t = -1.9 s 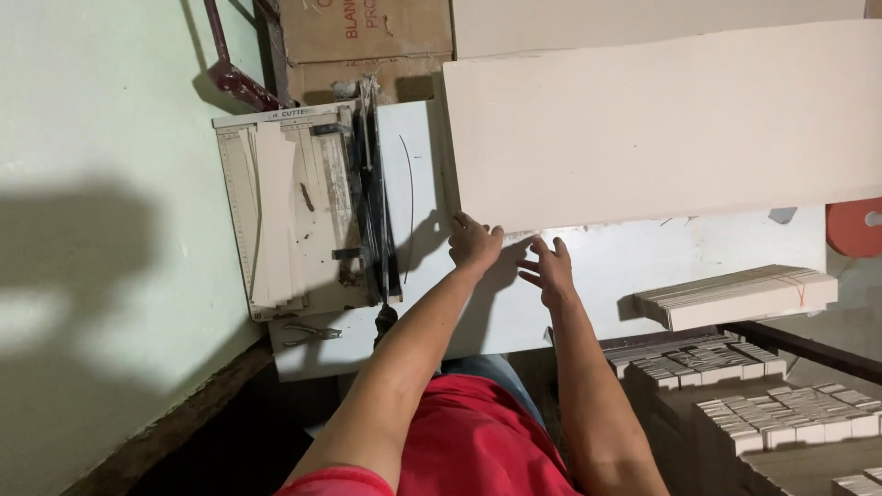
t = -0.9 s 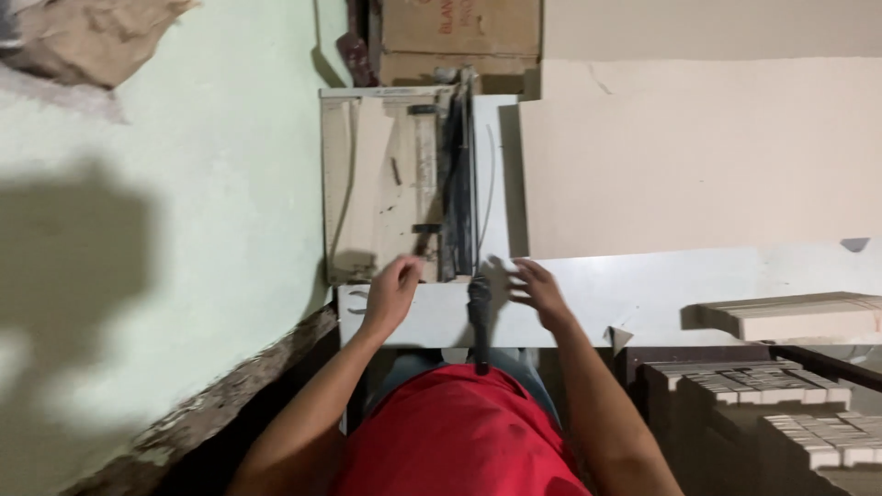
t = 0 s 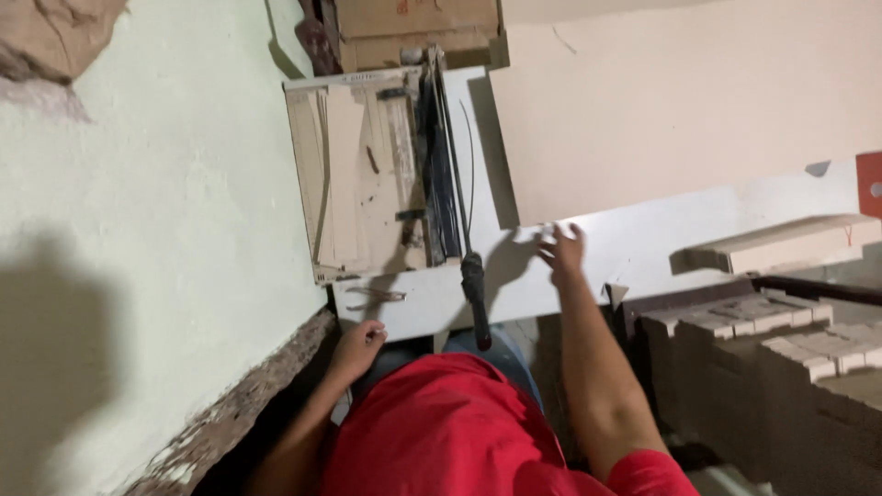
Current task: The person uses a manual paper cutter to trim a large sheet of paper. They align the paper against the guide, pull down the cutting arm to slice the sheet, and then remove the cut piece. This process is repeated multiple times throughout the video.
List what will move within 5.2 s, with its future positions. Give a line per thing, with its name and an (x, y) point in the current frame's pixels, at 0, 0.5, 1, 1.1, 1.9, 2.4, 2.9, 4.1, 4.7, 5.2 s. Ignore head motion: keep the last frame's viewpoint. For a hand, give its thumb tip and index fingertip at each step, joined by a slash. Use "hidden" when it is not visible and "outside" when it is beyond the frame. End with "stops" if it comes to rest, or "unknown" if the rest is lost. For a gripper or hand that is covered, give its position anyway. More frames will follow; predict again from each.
large beige paper sheet: (717, 121) (703, 126) (656, 134) (651, 133) (635, 122) (617, 124) (617, 124) (637, 130) stops
paper cutter arm with black handle: (460, 214) (460, 214) (460, 214) (460, 214) (460, 214) (460, 197) (455, 199) (463, 206) (456, 186) (456, 192)
left hand: (382, 334)/(383, 327) (398, 313)/(394, 307) (407, 299)/(402, 297) (405, 296)/(402, 295) (450, 213)/(433, 174) (441, 219)/(425, 169) (441, 220)/(432, 167) (446, 216)/(436, 165) (445, 227)/(434, 171) (441, 225)/(434, 171)
right hand: (553, 224)/(572, 226) (571, 218)/(578, 225) (502, 236)/(506, 246) (517, 231)/(519, 244) (547, 220)/(545, 227) (463, 269)/(483, 237) (452, 293)/(476, 259) (528, 218)/(528, 224) (450, 286)/(474, 248) (459, 295)/(471, 263)

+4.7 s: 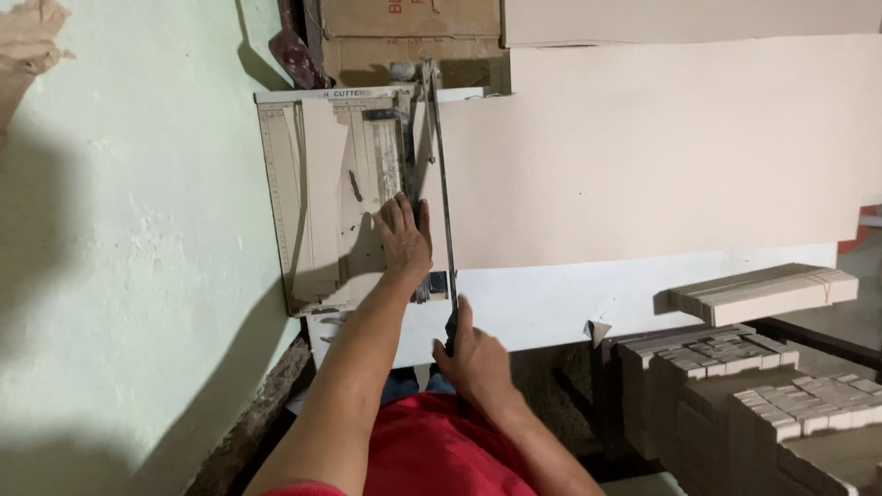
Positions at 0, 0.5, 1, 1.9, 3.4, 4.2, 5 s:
beige paper strip: hidden (428, 182) (426, 193) (321, 197) hidden hidden hidden
beige paper strip: hidden hidden hidden hidden (388, 194) (332, 191) (332, 191)
left hand: (431, 264)/(422, 203) (426, 261)/(422, 203) (428, 239)/(437, 238) (416, 254)/(419, 208) (418, 283)/(409, 290) (433, 265)/(423, 206) (412, 218)/(428, 221)
right hand: (434, 347)/(462, 302) (441, 339)/(456, 304) (487, 304)/(491, 292) (526, 271)/(522, 273) (546, 271)/(559, 278) (517, 267)/(515, 279) (451, 340)/(472, 302)

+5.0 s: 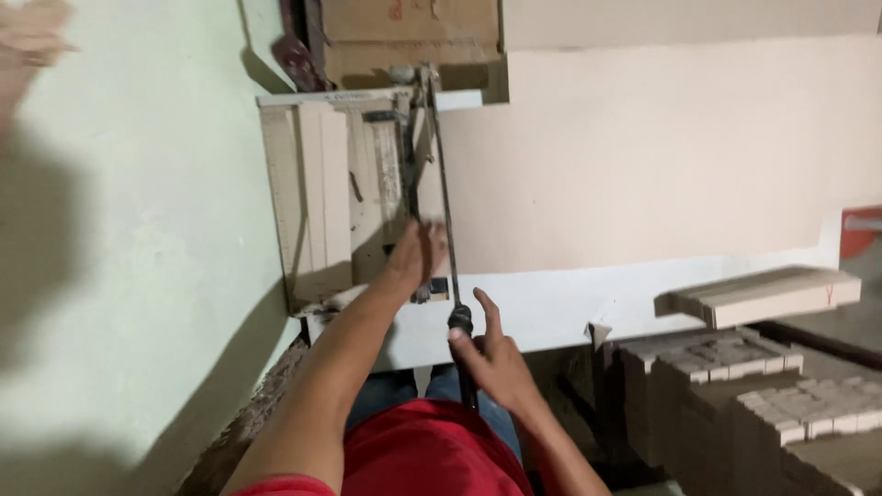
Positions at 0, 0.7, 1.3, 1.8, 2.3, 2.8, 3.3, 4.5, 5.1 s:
large beige paper sheet: (623, 185) (626, 209) (606, 186) (620, 191) (620, 191) (624, 212) (602, 191) (622, 192) (591, 198)
paper cutter arm with black handle: (451, 245) (451, 251) (451, 251) (444, 227) (450, 250) stops
beige paper strip: (431, 186) (329, 190) (323, 185) (323, 185) hidden hidden hidden hidden hidden
beige paper strip: hidden hidden hidden (427, 187) (429, 199) (325, 184) (324, 183) hidden hidden
left hand: (413, 216)/(428, 219) (354, 213)/(314, 173) (435, 252)/(423, 195) (425, 259)/(423, 202) (443, 250)/(439, 264) (350, 258)/(354, 252) (431, 263)/(421, 206) (361, 269)/(359, 265) (412, 246)/(414, 216)
right hand: (450, 333)/(472, 298) (558, 287)/(560, 298) (517, 269)/(511, 278) (443, 343)/(462, 302) (488, 312)/(487, 299) (552, 284)/(556, 294) (504, 284)/(500, 287) (553, 260)/(553, 274) (519, 277)/(513, 285)

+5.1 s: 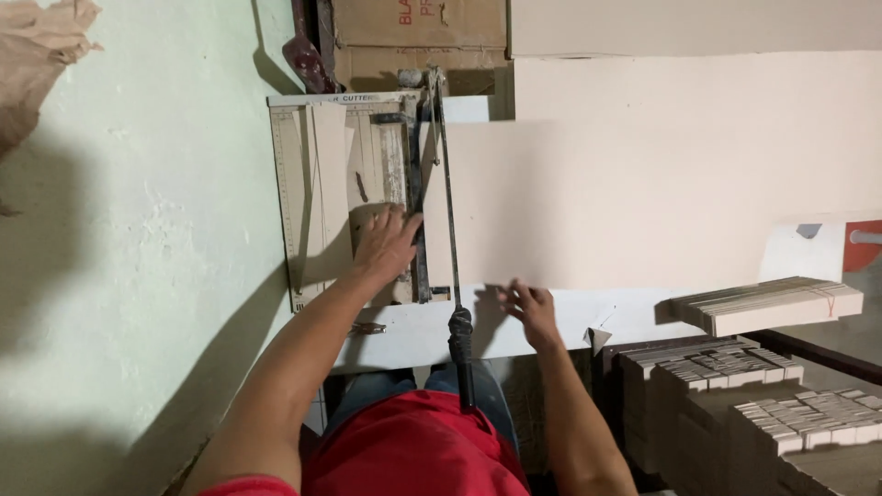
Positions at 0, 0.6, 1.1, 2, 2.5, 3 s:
left hand: (416, 247)/(418, 218) (426, 257)/(422, 203) (424, 261)/(439, 205) (417, 256)/(419, 222) (432, 261)/(428, 202) (444, 265)/(446, 229)
right hand: (520, 280)/(514, 288) (454, 317)/(472, 290) (437, 341)/(463, 302) (521, 270)/(517, 278) (429, 342)/(460, 305) (455, 328)/(471, 299)

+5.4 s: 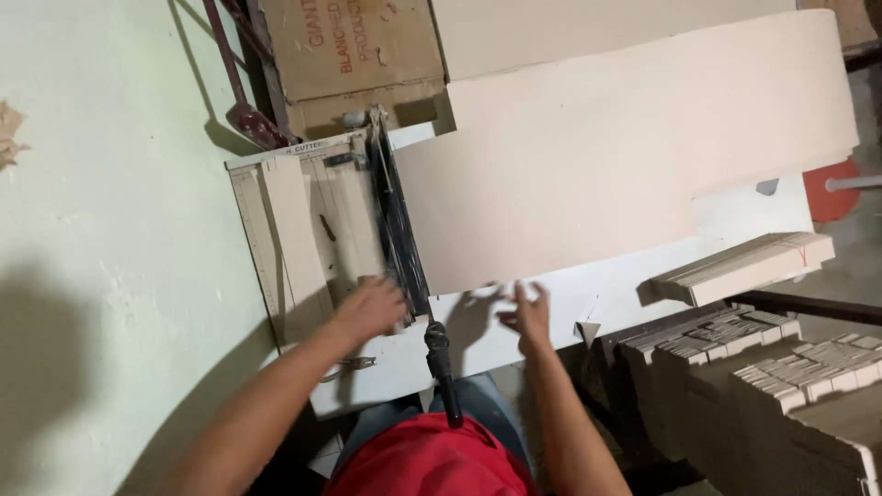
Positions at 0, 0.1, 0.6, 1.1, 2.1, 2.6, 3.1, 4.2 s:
large beige paper sheet: (549, 197) (549, 195) (536, 200) (517, 201) (513, 193) (526, 189) (526, 189) (515, 195)
paper cutter arm with black handle: (418, 271) (418, 271) (418, 271) (418, 271) (418, 271) (418, 271) (413, 245) (419, 269)
beige paper strip: (358, 227) (297, 232) (291, 223) (294, 233) (289, 229) (288, 222) (288, 222) hidden
left hand: (396, 301)/(392, 305) (357, 305)/(362, 304) (361, 278)/(361, 266) (310, 249)/(250, 236) (314, 255)/(274, 225) (404, 275)/(382, 224) (403, 276)/(389, 220) (369, 283)/(371, 253)
right hand: (513, 281)/(523, 281) (527, 265)/(543, 273) (513, 280)/(512, 282) (507, 280)/(507, 283) (504, 273)/(501, 275) (493, 279)/(495, 286) (435, 353)/(447, 315) (486, 272)/(486, 277)

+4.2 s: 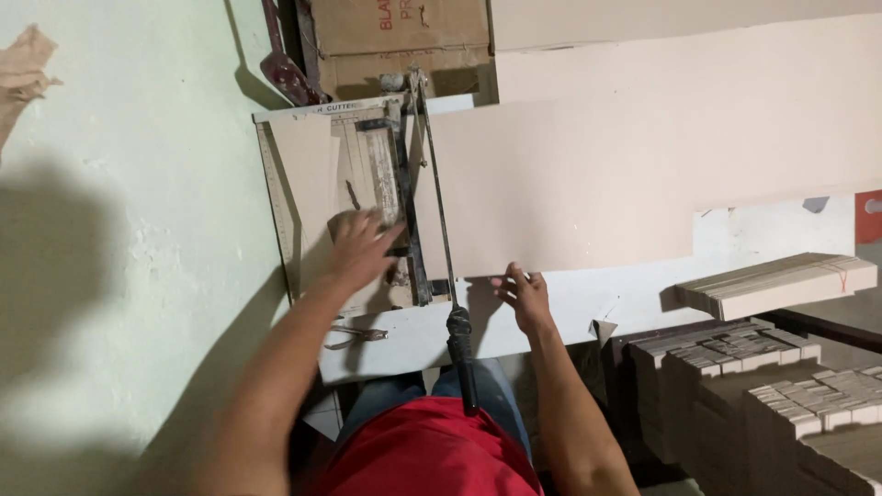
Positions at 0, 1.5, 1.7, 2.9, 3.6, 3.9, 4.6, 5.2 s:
large beige paper sheet: (554, 189) (568, 189) (570, 194) (554, 187) (554, 187) (554, 187) (584, 189) (609, 190)
paper cutter arm with black handle: (446, 251) (446, 251) (446, 251) (443, 229) (446, 253) stops
beige paper strip: hidden (410, 202) (325, 190) (316, 195) hidden hidden hidden hidden
beige paper strip: hidden hidden hidden (425, 197) (329, 202) (312, 203) (320, 187) (323, 198)
left hand: (392, 262)/(397, 230) (421, 282)/(420, 284) (364, 279)/(368, 279) (429, 265)/(421, 208) (370, 279)/(371, 276) (355, 234)/(299, 190) (346, 255)/(298, 239) (375, 297)/(351, 255)
right hand: (511, 264)/(509, 269) (508, 293)/(524, 282) (558, 261)/(556, 276) (452, 338)/(461, 298) (527, 308)/(525, 301) (579, 273)/(587, 285) unknown

